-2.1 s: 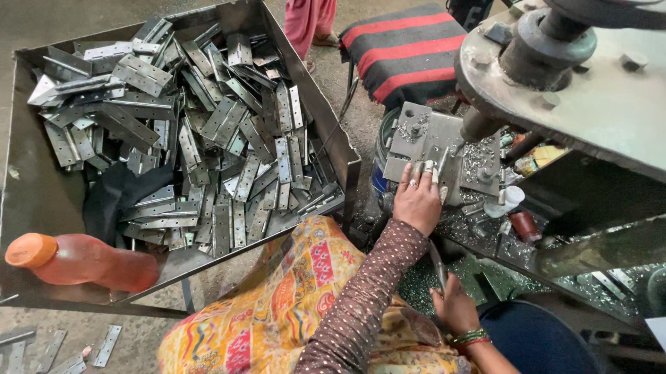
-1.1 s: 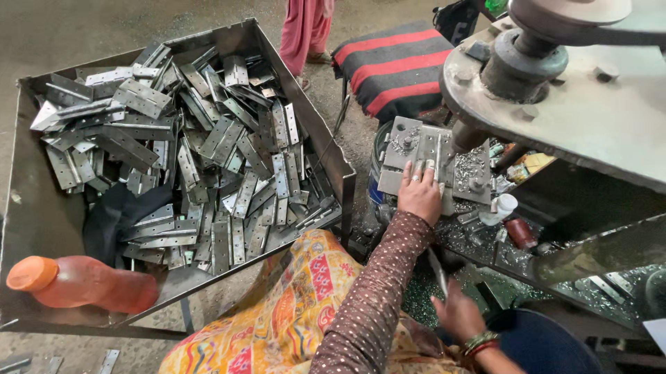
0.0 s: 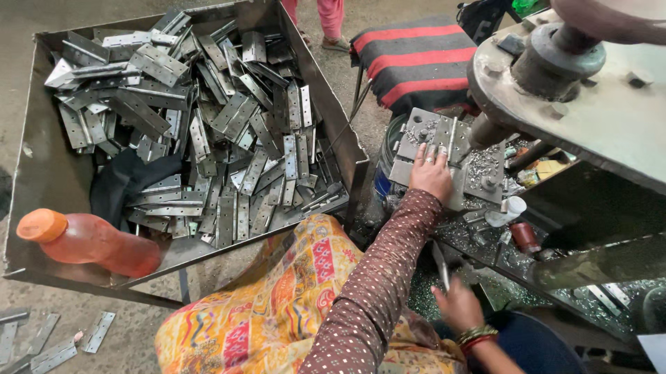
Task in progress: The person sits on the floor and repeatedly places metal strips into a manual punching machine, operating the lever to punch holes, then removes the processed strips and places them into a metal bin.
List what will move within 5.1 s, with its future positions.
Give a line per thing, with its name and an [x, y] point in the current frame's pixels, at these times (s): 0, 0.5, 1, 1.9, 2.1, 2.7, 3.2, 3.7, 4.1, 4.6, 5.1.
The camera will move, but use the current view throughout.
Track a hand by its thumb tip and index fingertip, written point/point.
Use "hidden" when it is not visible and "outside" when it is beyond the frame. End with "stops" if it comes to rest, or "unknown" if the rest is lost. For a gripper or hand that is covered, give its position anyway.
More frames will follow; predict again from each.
metal press lever: [440, 263] [455, 238] [458, 229] [465, 233] [470, 236] [441, 237] [455, 241] [438, 264] [439, 263] [445, 256] [450, 252]
steel hinge: hidden hidden hidden [259, 216] [263, 217] [370, 175] [446, 179] [448, 171] [451, 159] [453, 148] [451, 144]
left hand: [443, 170]/[440, 163] [362, 193]/[355, 181] [243, 218]/[228, 208] [260, 223]/[256, 214] [254, 224]/[252, 215] [351, 191]/[353, 174] [443, 200]/[439, 185] [439, 192]/[437, 185] [443, 174]/[440, 168] stops
right hand: [434, 287]/[453, 290] [466, 255]/[486, 246] [474, 229]/[493, 223] [487, 238]/[502, 233] [489, 240]/[503, 235] [458, 247]/[469, 238] [459, 250]/[469, 236] [431, 295]/[451, 285] [436, 287]/[451, 280] [440, 283]/[462, 276] [444, 279]/[467, 275]

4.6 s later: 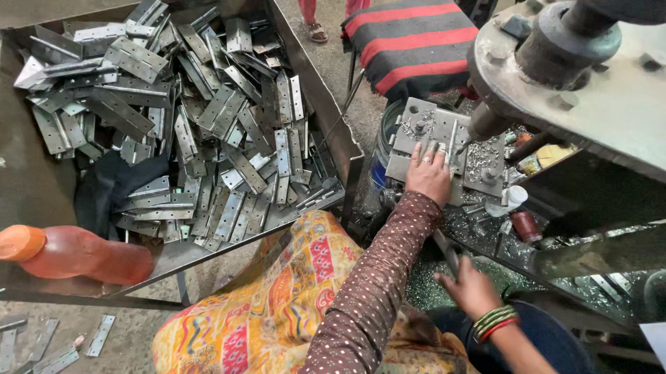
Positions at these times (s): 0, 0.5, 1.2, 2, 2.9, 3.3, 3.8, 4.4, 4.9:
metal press lever: [445, 249] [450, 245] [465, 257] [465, 257] [449, 245] [437, 257] [437, 264] [441, 258] [437, 264]
steel hinge: [451, 138] [449, 134] [451, 184] [437, 165] [445, 155] [446, 151] [451, 145] [448, 135] [453, 137]
left hand: [445, 172]/[444, 165] [442, 168]/[440, 163] [444, 207]/[445, 194] [443, 187]/[429, 176] [443, 180]/[437, 168] [435, 181]/[431, 173] [443, 176]/[440, 167] [442, 164]/[437, 158] [448, 165]/[443, 160]
right hand: [441, 277]/[463, 269] [444, 274]/[469, 268] [481, 242]/[495, 229] [494, 248]/[506, 240] [448, 279]/[467, 271] [432, 285]/[449, 278] [428, 288]/[444, 286] [431, 282]/[452, 283] [428, 291]/[445, 286]

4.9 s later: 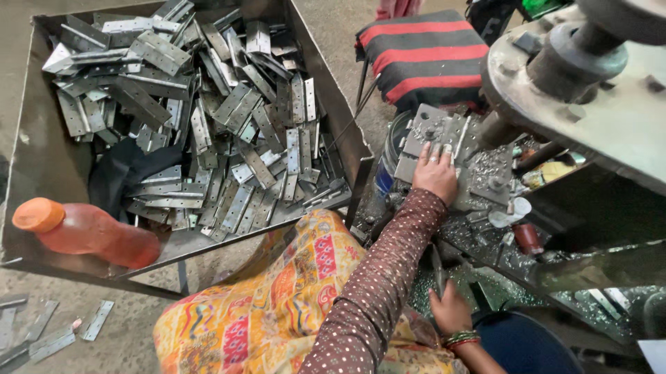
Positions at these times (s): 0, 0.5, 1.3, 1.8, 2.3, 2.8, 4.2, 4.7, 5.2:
metal press lever: [437, 266] [464, 236] [453, 239] [466, 238] [438, 267] [439, 263] [450, 253] [445, 262] [477, 266]
steel hinge: hidden [287, 192] [334, 179] [450, 183] [454, 170] [452, 156] [454, 144] [459, 140] [460, 208]
left hand: [453, 168]/[448, 163] [284, 198]/[274, 186] [316, 192]/[315, 174] [451, 201]/[444, 185] [450, 185]/[447, 173] [448, 172]/[445, 163] [451, 164]/[449, 157] [452, 164]/[450, 162] [455, 223]/[457, 214]
right hand: [428, 292]/[444, 288] [479, 228]/[495, 224] [469, 243]/[481, 233] [466, 241]/[476, 233] [433, 293]/[448, 283] [435, 289]/[453, 280] [445, 277]/[468, 271] [440, 284]/[457, 280] [515, 251]/[532, 239]

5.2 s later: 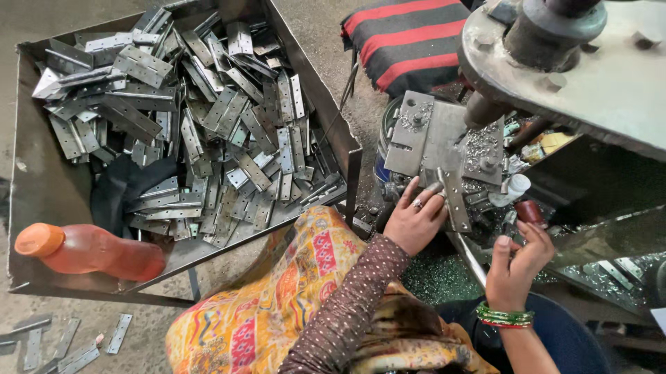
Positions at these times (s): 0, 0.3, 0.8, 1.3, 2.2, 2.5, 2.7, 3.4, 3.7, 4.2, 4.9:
metal press lever: [468, 258] [468, 258] [468, 258] [440, 252] [444, 247] [441, 256] [451, 240] [460, 231] [462, 228] [458, 230] [450, 239]
steel hinge: [447, 197] [458, 171] [443, 173] [442, 158] [442, 137] [441, 140] [443, 127] [448, 120] stops
tarnished steel hinge: [251, 169] [251, 169] [251, 169] [251, 169] [251, 169] [251, 169] [251, 169] [251, 169] [244, 167] [254, 186] [435, 176]
left hand: [440, 214]/[442, 205] [477, 180]/[471, 172] [439, 194]/[435, 175] [436, 184]/[431, 173] [440, 168]/[437, 158] [437, 175]/[434, 164] [439, 162]/[434, 155] [307, 194]/[293, 186] [262, 180]/[251, 176] [253, 197]/[240, 189] [407, 209]/[400, 185]
right hand: [502, 238]/[520, 224] [510, 244]/[527, 233] [489, 238]/[504, 226] [432, 284]/[452, 274] [440, 272]/[464, 263] [435, 280]/[459, 264] [444, 267]/[469, 260] [480, 238]/[502, 223] [480, 241]/[500, 225] [479, 242]/[496, 230] [455, 252]/[468, 236]

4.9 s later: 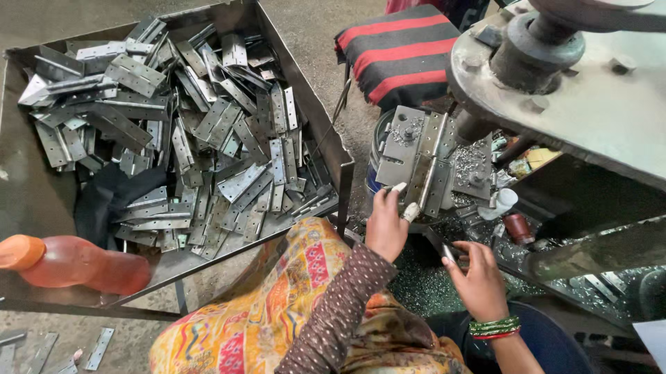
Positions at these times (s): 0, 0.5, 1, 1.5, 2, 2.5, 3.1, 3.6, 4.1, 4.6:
metal press lever: [441, 247] [442, 254] [442, 250] [439, 247] [431, 259] [428, 262] [429, 262] [433, 256] [427, 265] [451, 260]
tarnished steel hinge: [428, 185] [435, 169] [433, 163] [432, 160] [430, 156] [430, 154] [432, 142] [434, 132] [436, 134] [434, 191]
left hand: [400, 217]/[394, 193] [428, 194]/[428, 181] [426, 188]/[424, 179] [428, 187]/[425, 178] [421, 192]/[422, 177] [420, 190]/[420, 177] [426, 181]/[426, 171] [429, 162]/[427, 157] [430, 162]/[428, 158] [429, 218]/[428, 207]
right hand: [446, 261]/[459, 245] [443, 273]/[458, 258] [435, 283]/[456, 279] [433, 276]/[456, 266] [427, 290]/[447, 280] [419, 291]/[436, 284] [424, 289]/[445, 277] [427, 287]/[449, 282] [421, 288]/[437, 283] [476, 248]/[489, 232]

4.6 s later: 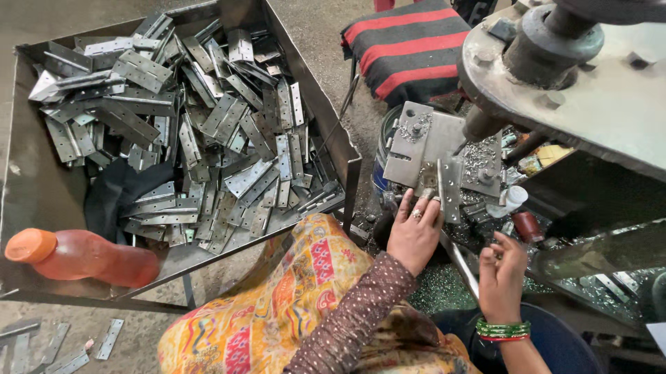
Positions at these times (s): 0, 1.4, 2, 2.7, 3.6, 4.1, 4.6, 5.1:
metal press lever: [459, 260] [459, 260] [455, 234] [445, 252] [434, 269] [438, 260] [451, 240] [471, 241]
tarnished steel hinge: [441, 190] [435, 167] [441, 173] [439, 169] [443, 150] [449, 131] stops
bluish steel hinge: [251, 179] [251, 179] [251, 179] [251, 179] [251, 179] [251, 179] [251, 179] [267, 178]
left hand: [435, 218]/[435, 206] [443, 196]/[434, 176] [438, 197]/[433, 181] [437, 185]/[430, 175] [439, 179]/[438, 167] [439, 164]/[436, 160] [372, 198]/[366, 179] [272, 206]/[263, 185]
right hand: [483, 249]/[497, 232] [473, 247]/[483, 237] [446, 247]/[465, 235] [439, 275]/[462, 263] [429, 292]/[448, 283] [433, 283]/[455, 277] [467, 258]/[484, 242] [489, 249]/[506, 239]

